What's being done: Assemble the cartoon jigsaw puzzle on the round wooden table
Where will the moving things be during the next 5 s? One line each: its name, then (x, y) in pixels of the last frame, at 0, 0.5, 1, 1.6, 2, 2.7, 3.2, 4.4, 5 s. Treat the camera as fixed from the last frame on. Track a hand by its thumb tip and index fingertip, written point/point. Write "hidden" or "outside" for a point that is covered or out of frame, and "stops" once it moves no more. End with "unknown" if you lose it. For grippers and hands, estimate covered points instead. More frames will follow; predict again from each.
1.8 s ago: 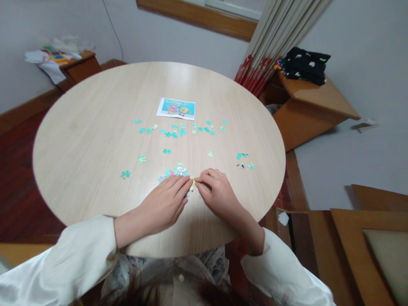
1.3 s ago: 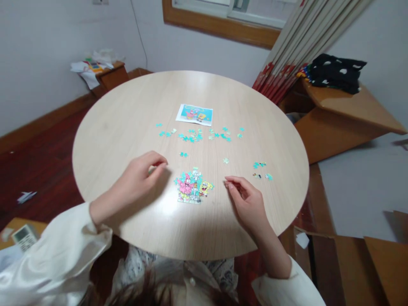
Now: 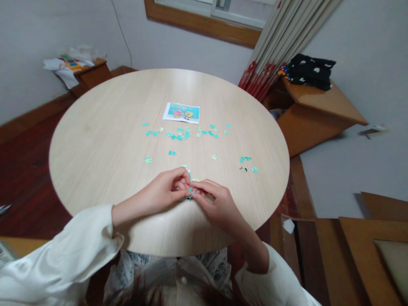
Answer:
teal puzzle piece with yellow marking: (190, 191) (207, 176) (201, 180) (201, 187) (201, 185) (207, 184) (205, 185) (213, 181) (211, 181)
left hand: (192, 191)/(187, 187) (182, 208)/(190, 191) (180, 210)/(193, 191) (180, 209)/(191, 192) (180, 209)/(191, 192) (180, 209)/(191, 191) (180, 209)/(191, 192) (169, 200)/(182, 189) (168, 198)/(178, 189)
right hand: (193, 192)/(185, 185) (206, 174)/(205, 174) (203, 176)/(195, 174) (203, 187)/(198, 188) (204, 188)/(199, 184) (206, 185)/(203, 182) (203, 189)/(203, 184) (214, 179)/(210, 177) (212, 181)/(209, 179)

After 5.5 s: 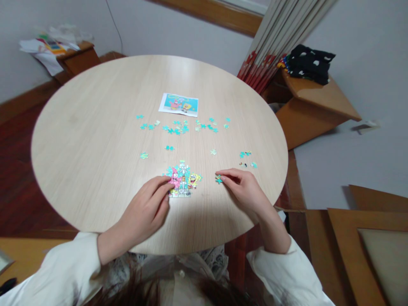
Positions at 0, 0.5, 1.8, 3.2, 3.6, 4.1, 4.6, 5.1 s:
dark patterned puzzle piece: (244, 164) (244, 164) (204, 189) (193, 192) (194, 192) (186, 184) stops
left hand: (166, 195)/(176, 186) (166, 195)/(176, 187) (170, 204)/(187, 194) (171, 206)/(193, 195) (174, 204)/(194, 194) (174, 204)/(192, 194) (191, 206)/(199, 187) (182, 195)/(191, 177)
right hand: (220, 177)/(213, 176) (214, 179)/(210, 179) (207, 190)/(205, 189) (196, 186)/(196, 194) (201, 200)/(189, 193) (263, 175)/(255, 171) (260, 169)/(253, 164) (248, 155)/(244, 152)

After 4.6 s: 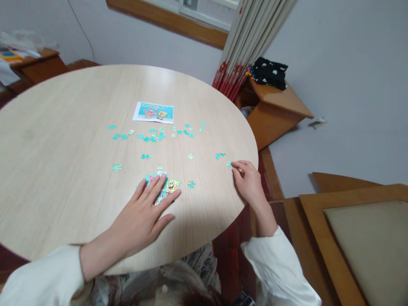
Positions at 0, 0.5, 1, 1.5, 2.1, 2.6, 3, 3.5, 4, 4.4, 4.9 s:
teal puzzle piece with dark and yellow details: (223, 155) (224, 155) (224, 155) (225, 157) (190, 179) (171, 190) (195, 173) (204, 169) stops
left hand: (171, 213)/(178, 193) (161, 203)/(170, 184) (132, 199)/(137, 184) (133, 200)/(141, 183) (136, 203)/(145, 195) (155, 207)/(159, 209) (125, 203)/(116, 224) (103, 176)/(100, 184) (118, 168)/(120, 164) (111, 166)/(119, 164) (113, 167)/(118, 162)
right hand: (235, 169)/(229, 165) (224, 156)/(221, 154) (224, 156)/(225, 158) (226, 158)/(223, 157) (194, 173)/(196, 172) (173, 187)/(181, 188) (198, 171)/(198, 170) (207, 168)/(206, 167) (240, 166)/(236, 165) (228, 166)/(226, 163) (225, 163)/(222, 162)

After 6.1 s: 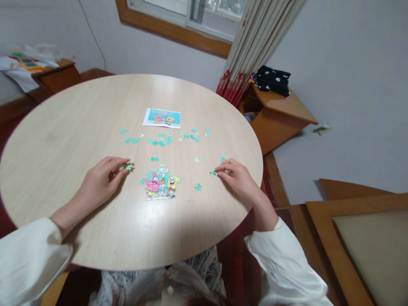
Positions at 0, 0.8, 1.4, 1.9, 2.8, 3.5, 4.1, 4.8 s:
teal puzzle piece with dark and yellow details: (213, 173) (213, 173) (213, 173) (213, 173) (195, 185) (179, 188) stops
light turquoise puzzle piece: (213, 173) (212, 173) (213, 174) (222, 169) (229, 166) stops
light green puzzle piece: (129, 167) (130, 169) (129, 169) (130, 169) (135, 174) (129, 169) stops
left hand: (128, 169)/(130, 164) (129, 170)/(132, 167) (131, 170)/(133, 168) (127, 167)/(130, 165) (135, 178)/(140, 175) (163, 209)/(175, 197) (163, 209)/(175, 197) (166, 208)/(178, 195)
right hand: (218, 172)/(214, 173) (214, 174)/(212, 172) (213, 176)/(212, 173) (223, 168)/(219, 171) (196, 187)/(191, 184) (181, 185)/(178, 187) (180, 185)/(177, 185) (180, 189)/(177, 186)

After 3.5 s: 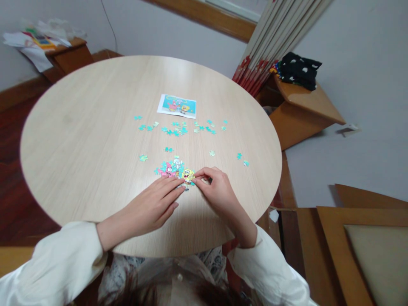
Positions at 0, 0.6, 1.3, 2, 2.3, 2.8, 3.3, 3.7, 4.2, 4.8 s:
teal puzzle piece with yellow marking: (210, 181) (210, 181) (210, 181) (210, 181) (210, 181) (206, 182) (202, 183) (199, 180) stops
left hand: (175, 201)/(187, 190) (176, 201)/(187, 190) (179, 200)/(191, 188) (184, 196)/(189, 183) (184, 192)/(191, 181) (183, 200)/(191, 184) (182, 199)/(191, 184) (182, 199)/(191, 184) (186, 196)/(195, 180) (185, 195)/(194, 181)
right hand: (194, 179)/(192, 180) (193, 178)/(190, 178) (193, 183)/(190, 179) (213, 176)/(203, 174) (223, 179)/(218, 176) (207, 181)/(207, 180) (202, 185)/(199, 182) (198, 181)/(196, 179) (195, 181)/(194, 179) (201, 188)/(193, 179)

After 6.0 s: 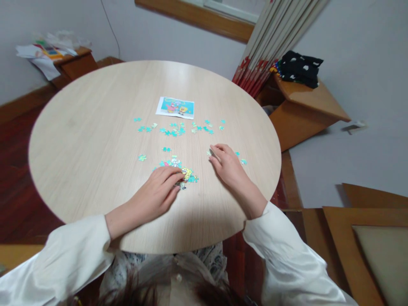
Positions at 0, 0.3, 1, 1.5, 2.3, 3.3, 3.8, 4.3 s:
light turquoise puzzle piece: (244, 162) (244, 162) (244, 162) (244, 162) (244, 162) (243, 161) (178, 155) (178, 157)
left hand: (177, 186)/(185, 179) (148, 189)/(158, 184) (141, 161)/(142, 156) (143, 160)/(143, 158) (144, 158)/(142, 156) (147, 157)/(147, 156) (175, 193)/(182, 177) (175, 192)/(181, 177)
right hand: (211, 158)/(205, 152) (211, 156)/(205, 155) (215, 157)/(207, 157) (227, 153)/(220, 149) (246, 162)/(243, 159) (238, 160)/(242, 162) (179, 155)/(179, 156) (181, 157)/(180, 159)

